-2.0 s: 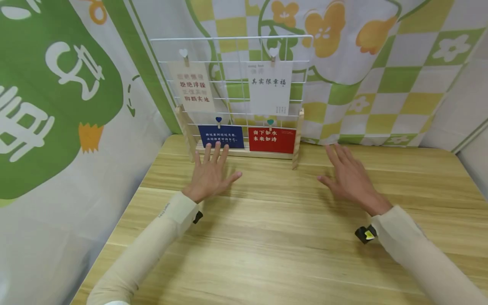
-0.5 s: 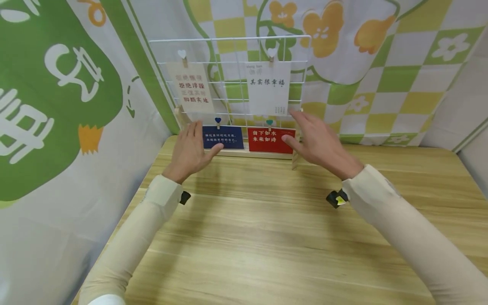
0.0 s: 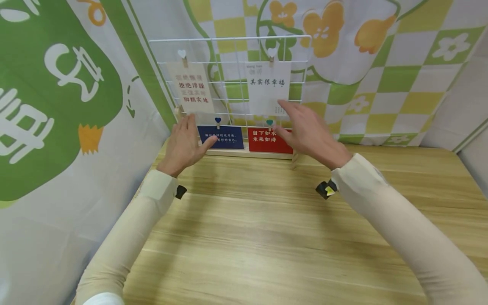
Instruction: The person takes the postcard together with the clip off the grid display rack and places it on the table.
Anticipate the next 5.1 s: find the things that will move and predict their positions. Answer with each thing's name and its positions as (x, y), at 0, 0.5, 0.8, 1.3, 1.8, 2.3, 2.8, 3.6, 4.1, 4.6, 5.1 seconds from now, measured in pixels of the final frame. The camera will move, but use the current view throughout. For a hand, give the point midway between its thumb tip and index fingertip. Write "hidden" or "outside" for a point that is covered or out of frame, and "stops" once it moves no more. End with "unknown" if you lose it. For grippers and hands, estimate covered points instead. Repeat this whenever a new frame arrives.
left hand: (200, 126) (190, 113) (187, 105) (182, 100) (177, 92) (174, 89) stops
right hand: (269, 114) (254, 103) (240, 95) (228, 84) (207, 77) (184, 64) (179, 61) (182, 59) (180, 57) (177, 55) (167, 40)

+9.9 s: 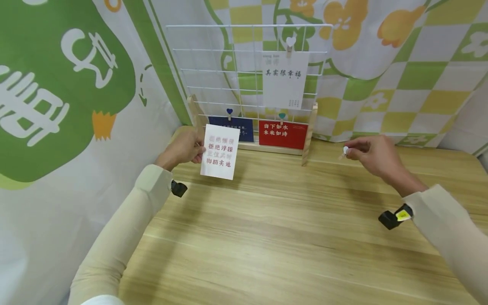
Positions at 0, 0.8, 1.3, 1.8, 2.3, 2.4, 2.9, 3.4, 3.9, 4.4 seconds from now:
cream postcard with red lettering: (220, 152) (217, 169) (216, 177) (214, 182) (213, 185) (213, 185) (212, 187) stops
white heart wooden clip: (345, 152) (349, 178) (351, 189) (350, 195) (348, 197) stops
left hand: (198, 152) (197, 169) (197, 176) (195, 181) (194, 183) (194, 183) (193, 184) stops
right hand: (335, 149) (342, 174) (342, 185) (341, 191) (339, 193) stops

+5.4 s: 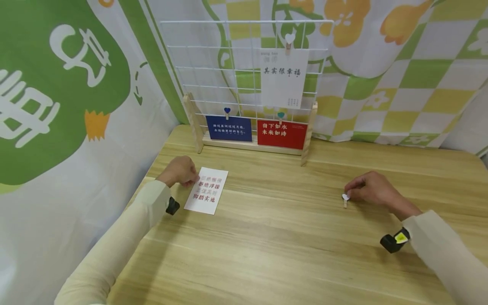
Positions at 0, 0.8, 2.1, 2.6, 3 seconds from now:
left hand: (191, 179) (216, 149) (240, 118) (248, 108) (250, 102)
right hand: (335, 191) (327, 154) (307, 97) (299, 71) (293, 56)

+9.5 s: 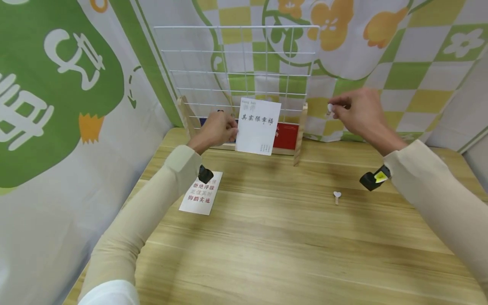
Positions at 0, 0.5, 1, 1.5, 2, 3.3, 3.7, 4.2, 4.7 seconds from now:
white postcard with black lettering: (258, 126) (255, 139) (253, 147) (250, 157) (249, 162) (245, 180) (243, 184) (242, 187) (241, 190)
white heart wooden clip: (329, 109) (337, 126) (343, 138) (348, 150) (349, 161) (349, 185) (350, 192) (350, 199) (349, 199)
left hand: (231, 133) (230, 144) (228, 152) (226, 161) (224, 166) (222, 182) (220, 186) (219, 189) (217, 189)
right hand: (321, 107) (329, 122) (336, 136) (339, 147) (341, 156) (340, 180) (341, 187) (341, 194) (340, 194)

